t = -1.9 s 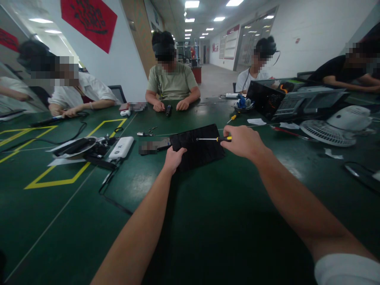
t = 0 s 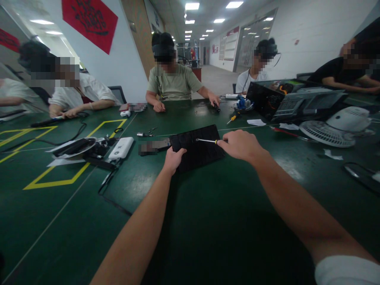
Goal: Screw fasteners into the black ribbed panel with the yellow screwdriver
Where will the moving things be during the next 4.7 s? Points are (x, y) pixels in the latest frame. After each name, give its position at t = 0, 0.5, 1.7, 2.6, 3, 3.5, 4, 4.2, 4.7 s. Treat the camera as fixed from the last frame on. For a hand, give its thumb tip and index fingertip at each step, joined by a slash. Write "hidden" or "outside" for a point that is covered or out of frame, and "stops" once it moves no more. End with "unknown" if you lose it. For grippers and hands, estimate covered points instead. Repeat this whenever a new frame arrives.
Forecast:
right hand: (218, 141)/(223, 145) (223, 147)/(223, 143) (220, 142)/(223, 142) (221, 145)/(223, 142) (221, 144)/(224, 142) (221, 143)/(223, 142) (219, 142)/(224, 143) (220, 145)/(224, 142) (222, 142)/(226, 140)

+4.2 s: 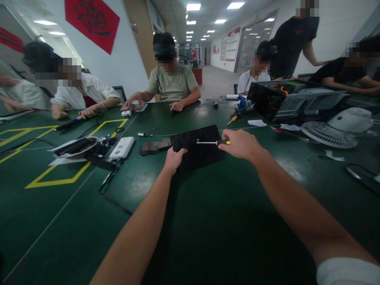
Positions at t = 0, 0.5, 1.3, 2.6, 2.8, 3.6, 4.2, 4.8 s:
yellow and black screwdriver: (216, 142) (217, 139) (216, 140) (227, 121) (232, 129) (231, 143) (220, 153) (217, 151)
right hand: (221, 145)/(224, 142) (222, 142)/(226, 140) (220, 142)/(224, 140) (228, 128)/(229, 128) (231, 135)/(232, 135) (229, 152)/(233, 149) (222, 159)/(222, 158) (221, 159)/(220, 155)

